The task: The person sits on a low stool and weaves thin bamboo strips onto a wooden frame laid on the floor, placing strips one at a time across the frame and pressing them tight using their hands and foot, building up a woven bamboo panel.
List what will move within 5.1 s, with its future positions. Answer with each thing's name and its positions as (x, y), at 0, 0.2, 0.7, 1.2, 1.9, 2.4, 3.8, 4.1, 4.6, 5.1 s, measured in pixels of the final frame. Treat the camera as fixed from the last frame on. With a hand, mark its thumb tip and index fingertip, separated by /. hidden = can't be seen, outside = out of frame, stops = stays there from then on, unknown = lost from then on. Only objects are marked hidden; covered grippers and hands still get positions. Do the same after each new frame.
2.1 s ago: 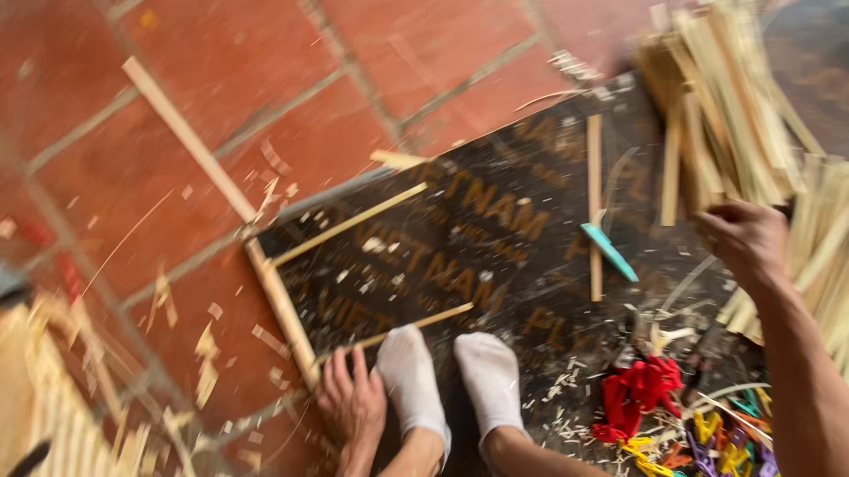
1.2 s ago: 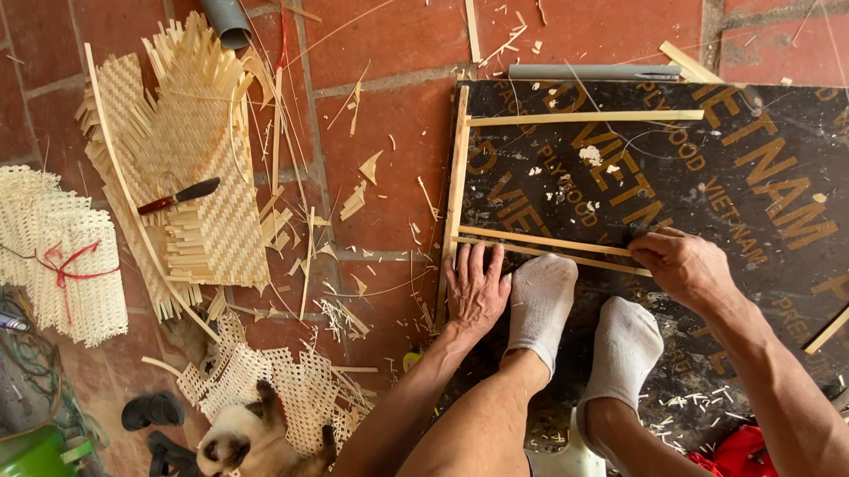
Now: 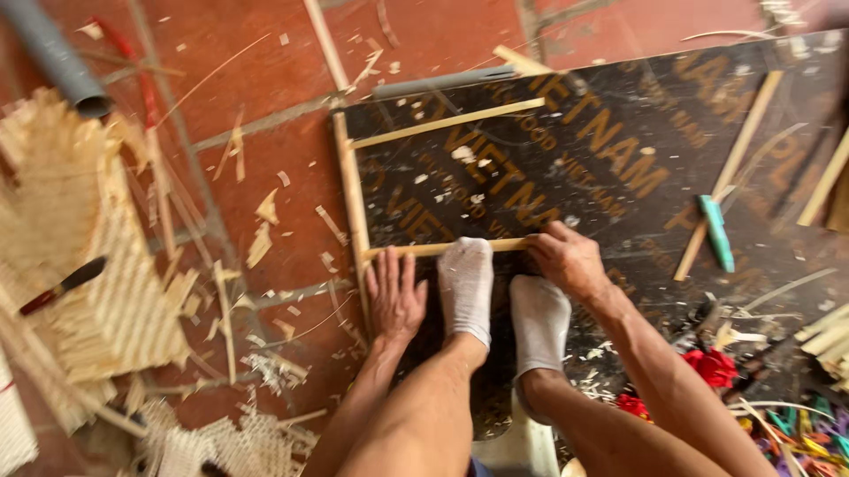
thin bamboo strip: hidden outside outside outside (448, 219) (449, 223) (451, 244) (451, 244) (451, 244) hidden
thin bamboo strip: hidden hidden hidden hidden hidden hidden hidden outside (558, 164) (437, 222)
left hand: (423, 284)/(406, 253) (422, 290)/(405, 259) (417, 293)/(402, 266) (417, 293)/(401, 265) (426, 266)/(404, 240) (432, 266)/(406, 236) (420, 285)/(399, 256) (423, 280)/(401, 252) (430, 268)/(406, 240) (434, 262)/(407, 234)
right hand: (530, 251)/(528, 241) (620, 225)/(616, 215) (730, 275)/(743, 273) (768, 231)/(785, 241) (536, 229)/(530, 222) (527, 215)/(523, 210) outside outside (642, 194)/(639, 185) (488, 214)/(493, 209)

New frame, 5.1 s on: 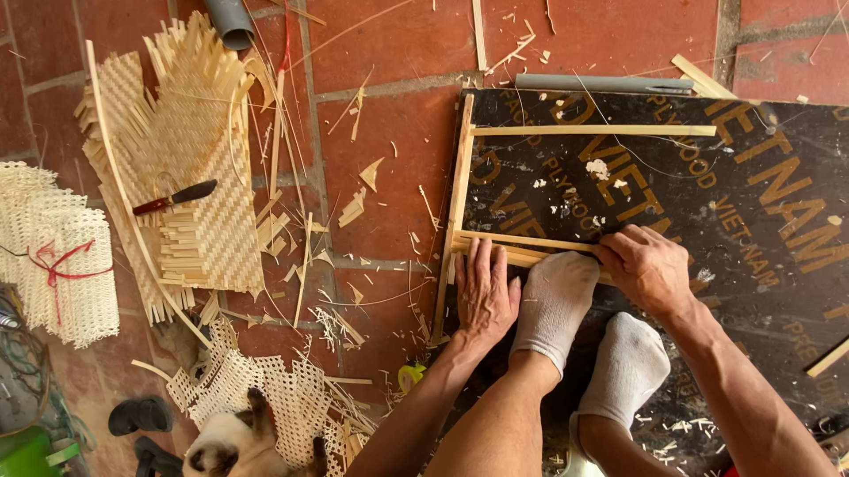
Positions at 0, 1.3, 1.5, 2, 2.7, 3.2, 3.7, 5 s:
thin bamboo strip: (537, 241) (549, 258) (549, 258) hidden hidden hidden hidden hidden
thin bamboo strip: hidden hidden outside (543, 239) (541, 247) (545, 251) (545, 251) hidden
thin bamboo strip: hidden hidden outside (831, 240) (831, 240) outside (801, 236) (556, 225)
right hand: (598, 247)/(604, 243) outside outside (598, 250)/(600, 243) (631, 267)/(633, 259) outside outside (632, 227)/(631, 221)

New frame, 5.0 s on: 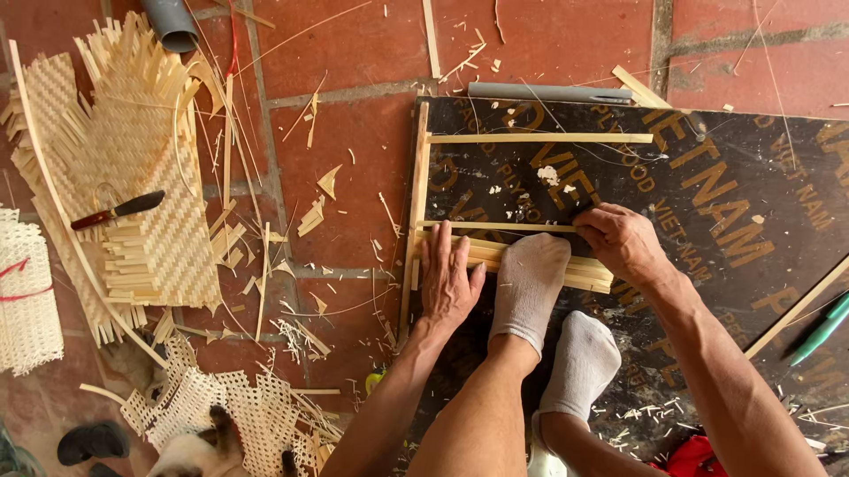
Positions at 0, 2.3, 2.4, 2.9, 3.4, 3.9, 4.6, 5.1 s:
thin bamboo strip: hidden hidden (736, 190) (504, 219) (514, 240) (523, 247) (523, 247) hidden
thin bamboo strip: hidden hidden hidden hidden hidden hidden (567, 195) (509, 220)
left hand: (482, 265)/(464, 235) (484, 258)/(453, 229) (485, 257)/(454, 229) (489, 255)/(455, 224) (483, 263)/(452, 227) (464, 276)/(430, 241) (489, 251)/(456, 221) (493, 252)/(459, 221)
right hand: (580, 226)/(579, 220) (795, 283)/(802, 277) (755, 272)/(761, 265) (564, 219)/(567, 214) (579, 252)/(583, 248) outside (644, 246)/(645, 242) (569, 224)/(574, 221)

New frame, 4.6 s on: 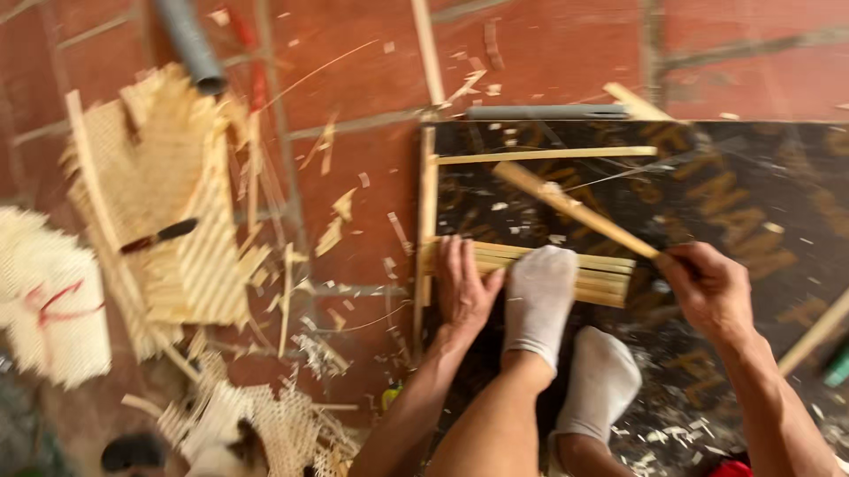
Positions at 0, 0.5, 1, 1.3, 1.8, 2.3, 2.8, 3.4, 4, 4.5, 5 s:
thin bamboo strip: (581, 212) (523, 238) (511, 249) (505, 250) (490, 254) hidden hidden hidden hidden hidden hidden
thin bamboo strip: hidden hidden hidden hidden hidden outside (516, 216) (530, 232) (501, 251) hidden hidden
thin bamboo strip: hidden hidden hidden hidden hidden hidden hidden hidden hidden outside (525, 206)
left hand: (501, 269)/(467, 240) (505, 270)/(469, 239) (498, 277)/(476, 243) (482, 274)/(464, 241) (470, 283)/(448, 247) (485, 270)/(456, 239) (505, 262)/(468, 233) (509, 269)/(471, 235) (488, 279)/(456, 240) (488, 269)/(456, 236) (506, 254)/(471, 225)
right hand: (662, 262)/(663, 258) (581, 241)/(586, 238) (592, 266)/(595, 258) (586, 276)/(590, 266) outside outside (582, 215)/(583, 208) (619, 239)/(622, 232) outside outside (595, 217)/(592, 211)

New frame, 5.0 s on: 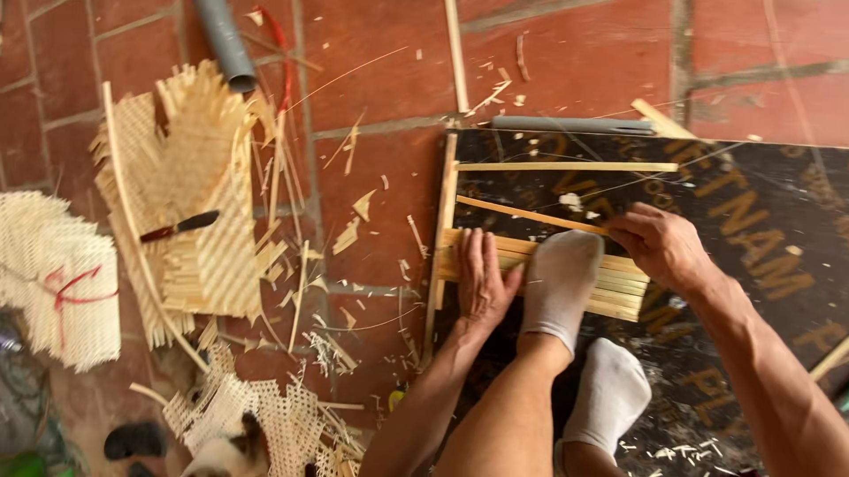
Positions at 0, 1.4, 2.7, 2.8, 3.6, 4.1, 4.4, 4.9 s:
thin bamboo strip: (541, 217) (520, 253) hidden hidden hidden hidden hidden hidden
thin bamboo strip: hidden hidden (536, 218) (533, 222) (557, 249) (551, 256) stops
left hand: (521, 265)/(487, 234) (507, 278)/(471, 239) (521, 262)/(486, 230) (523, 263)/(487, 231) (518, 271)/(482, 231) (503, 277)/(465, 236) (505, 271)/(473, 235) (517, 268)/(483, 233)
right hand: (613, 232)/(609, 226) (753, 278)/(753, 273) (599, 221)/(601, 215) (600, 224)/(602, 218) (626, 266)/(632, 262) outside outside outside

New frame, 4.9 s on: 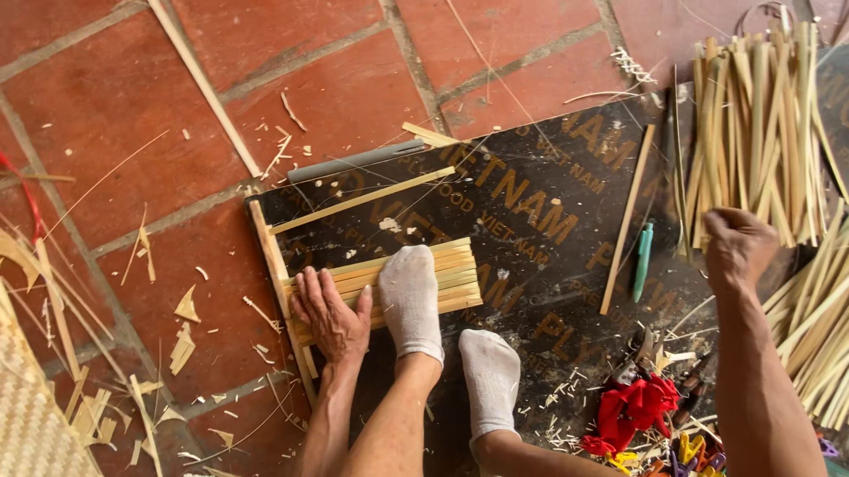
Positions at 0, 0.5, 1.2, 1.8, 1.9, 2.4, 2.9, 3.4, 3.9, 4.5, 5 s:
thin bamboo strip: (703, 152) (378, 235) (381, 243) (355, 257) (355, 260) (363, 253) hidden hidden hidden hidden hidden
thin bamboo strip: hidden hidden (671, 192) (671, 192) (671, 192) (656, 153) (538, 150) (373, 214) (377, 232) (370, 254) (370, 254)
thin bamboo strip: hidden hidden hidden hidden hidden hidden hidden hidden hidden (720, 136) (769, 93)
left hand: (368, 288)/(322, 270) (368, 274)/(321, 259) (369, 279)/(320, 258) (349, 284)/(309, 259) (348, 287)/(307, 261) (355, 287)/(315, 262) (367, 267)/(326, 247) (360, 267)/(323, 247) (362, 266)/(322, 250) (350, 286)/(312, 267) (348, 278)/(313, 260)
right hand: (713, 216)/(713, 210) (424, 220)/(420, 214) (441, 227)/(442, 220) (429, 244)/(432, 237) (427, 244)/(429, 238) (657, 234)/(666, 232) (597, 205)/(593, 199) (445, 181)/(441, 179) (449, 210)/(448, 205) (707, 197)/(708, 196) (729, 196)/(726, 197)

